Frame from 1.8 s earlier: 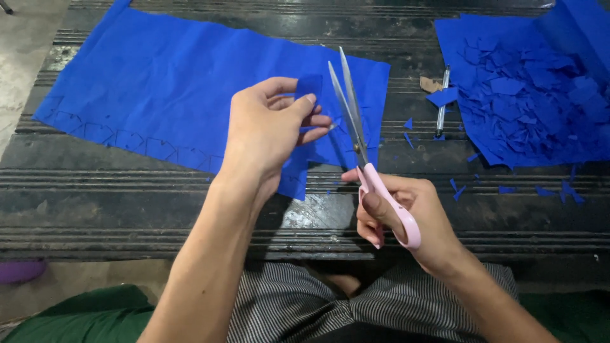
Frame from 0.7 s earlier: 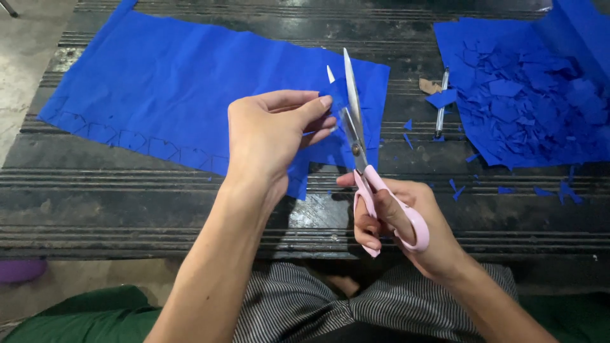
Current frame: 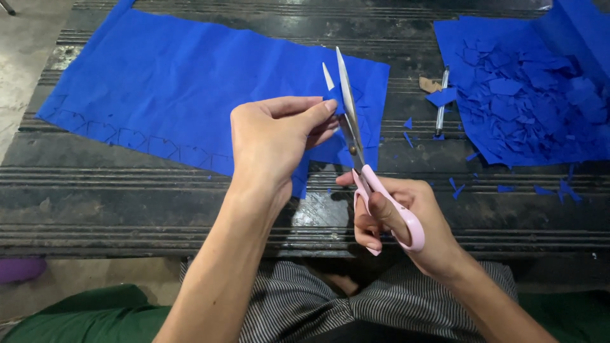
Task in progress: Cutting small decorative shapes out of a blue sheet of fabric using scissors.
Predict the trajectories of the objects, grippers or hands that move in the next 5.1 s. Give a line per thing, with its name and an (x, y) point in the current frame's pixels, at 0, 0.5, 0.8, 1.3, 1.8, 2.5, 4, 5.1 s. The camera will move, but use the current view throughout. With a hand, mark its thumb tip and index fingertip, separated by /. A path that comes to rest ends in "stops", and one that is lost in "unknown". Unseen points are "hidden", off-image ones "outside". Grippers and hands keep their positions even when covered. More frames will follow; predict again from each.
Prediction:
pink-handled scissors: (357, 160) (361, 160) (360, 161) (359, 157) (359, 161) (359, 159) (398, 78) (400, 76)
small blue fabric piece: (335, 99) (337, 99) (336, 100) (337, 97) (336, 93) (338, 96) (355, 96) (343, 94)
left hand: (336, 102)/(332, 102) (338, 100)/(333, 101) (338, 100)/(333, 101) (338, 103)/(328, 96) (336, 95)/(331, 92) (338, 97)/(333, 95) (340, 103)/(338, 96) (331, 88)/(331, 84)
right hand: (371, 195)/(337, 185) (379, 195)/(345, 192) (376, 197)/(346, 193) (369, 192)/(342, 188) (373, 199)/(338, 186) (374, 197)/(338, 186) (358, 115)/(371, 83) (367, 128)/(384, 88)

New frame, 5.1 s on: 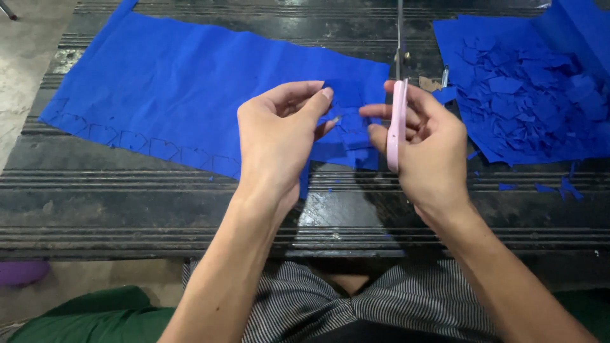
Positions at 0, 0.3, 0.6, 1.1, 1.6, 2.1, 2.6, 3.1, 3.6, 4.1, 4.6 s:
pink-handled scissors: (399, 76) (402, 72) (405, 74) (380, 118) (363, 139) (361, 139) (359, 145) (361, 147) (362, 150) stops
small blue fabric piece: (343, 95) (356, 103) (342, 91) (334, 74) (328, 61) (330, 70) (330, 86) stops
left hand: (331, 89)/(331, 85) (344, 97)/(345, 97) (349, 101)/(336, 106) (343, 78)/(331, 88) (339, 68)/(319, 73) (339, 78)/(327, 84) (339, 93)/(330, 97) (339, 94)/(327, 100) (340, 96)/(328, 102) (342, 97)/(330, 102) (344, 94)/(334, 99)
right hand: (367, 129)/(384, 88) (363, 119)/(383, 82) (368, 115)/(380, 86) (358, 159)/(353, 133) (358, 177)/(337, 153) (364, 176)/(338, 159) (360, 178)/(337, 167) (370, 179)/(338, 171) (372, 184)/(339, 172) (374, 184)/(344, 174) (374, 184)/(349, 180)

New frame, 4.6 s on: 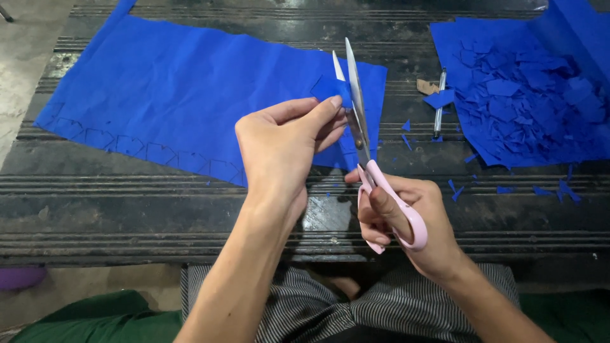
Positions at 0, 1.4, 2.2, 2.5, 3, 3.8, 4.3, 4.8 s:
pink-handled scissors: (363, 155) (392, 136) (478, 71) (506, 64) (409, 98) (403, 78) (401, 74) (409, 71)
large blue fabric sheet with traced shapes: (205, 104) (205, 104) (205, 104) (205, 104) (205, 104) (205, 104) (220, 109) (225, 115)
small blue fabric piece: (331, 91) (360, 159) hidden hidden hidden hidden hidden hidden
small blue fabric piece with traced outline: hidden hidden (360, 158) (360, 158) (360, 158) (377, 103) (374, 107) (368, 105)
left hand: (341, 98)/(331, 103) (347, 162)/(352, 159) (338, 150)/(349, 134) (344, 145)/(345, 135) (339, 143)/(343, 140) (335, 138)/(342, 130) (358, 149)/(357, 127) (328, 125)/(339, 103)
right hand: (371, 189)/(346, 184) (363, 175)/(374, 149) (446, 103)/(456, 106) (481, 103)/(498, 103) (383, 135)/(413, 98) (385, 121)/(420, 75) (385, 122)/(417, 74) (385, 125)/(406, 72)

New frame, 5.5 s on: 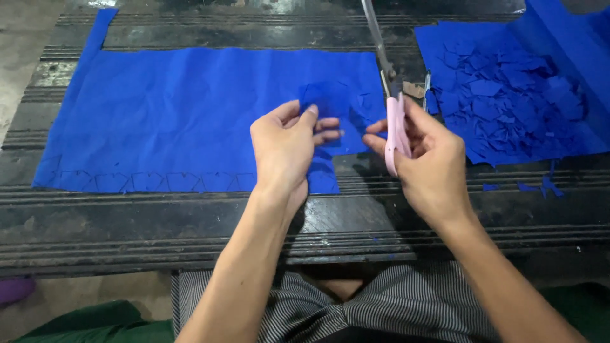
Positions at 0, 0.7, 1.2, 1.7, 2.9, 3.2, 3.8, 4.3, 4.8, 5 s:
pink-handled scissors: (393, 89) (365, 133) (349, 146) (351, 142) (350, 146) (348, 147) (342, 167) (338, 172) (344, 155) (342, 158)
small blue fabric piece with traced outline: (324, 100) (313, 79) (326, 74) (330, 77) (328, 84) (327, 87) (322, 117) (312, 126) (307, 108) (309, 106)
left hand: (315, 107)/(312, 103) (304, 84)/(304, 100) (322, 89)/(310, 87) (330, 92)/(316, 93) (328, 95)/(317, 97) (325, 99)/(315, 102) (320, 125)/(310, 128) (315, 133)/(305, 137) (311, 107)/(309, 113) (316, 105)/(310, 112)
right hand: (364, 140)/(377, 109) (356, 154)/(343, 162) (352, 177)/(329, 163) (368, 173)/(330, 164) (356, 175)/(337, 179) (353, 177)/(337, 182) (341, 185)/(333, 203) (329, 187)/(352, 223) (338, 177)/(329, 189) (339, 181)/(326, 190)

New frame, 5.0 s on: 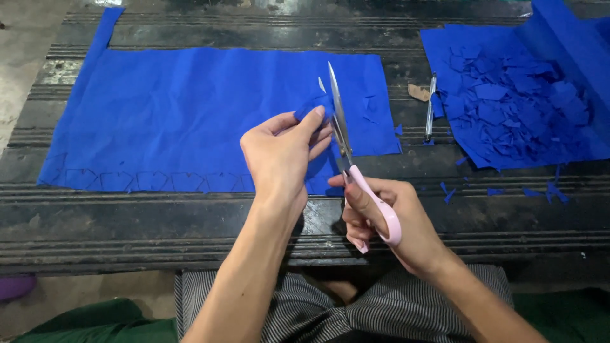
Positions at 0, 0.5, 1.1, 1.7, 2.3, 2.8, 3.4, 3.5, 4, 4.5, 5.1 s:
pink-handled scissors: (348, 161) (349, 159) (352, 160) (354, 162) (360, 159) (350, 167) stops
small blue fabric piece with traced outline: (315, 109) (316, 108) (320, 105) (321, 108) (302, 110) (315, 104) stops
right hand: (344, 184)/(330, 193) (350, 182)/(332, 190) (354, 177)/(343, 211) (354, 183)/(344, 206) (357, 178)/(339, 189) (353, 191)/(334, 198) (355, 188)/(337, 206) (355, 184)/(341, 213) (358, 185)/(351, 219) (356, 186)/(353, 220) (349, 192)/(345, 216)

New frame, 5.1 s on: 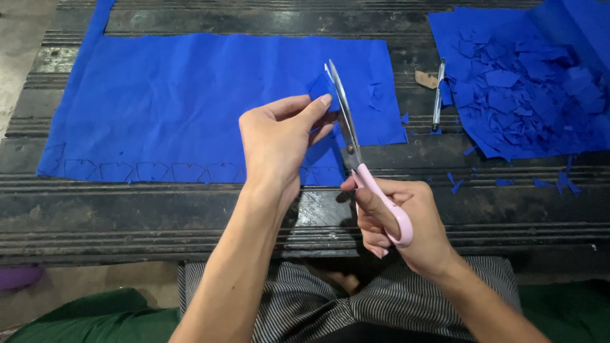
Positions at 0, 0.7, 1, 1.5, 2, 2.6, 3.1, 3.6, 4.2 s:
left hand: (332, 97)/(316, 100) (323, 102)/(322, 106) (319, 97)/(313, 96) (326, 97)/(319, 96) stops
right hand: (354, 182)/(349, 206) (357, 175)/(341, 179) (350, 178)/(334, 182) (348, 182)/(330, 187) (348, 180)/(331, 187) (359, 179)/(333, 184) (357, 176)/(337, 193) (355, 176)/(342, 201) (351, 179)/(341, 204)

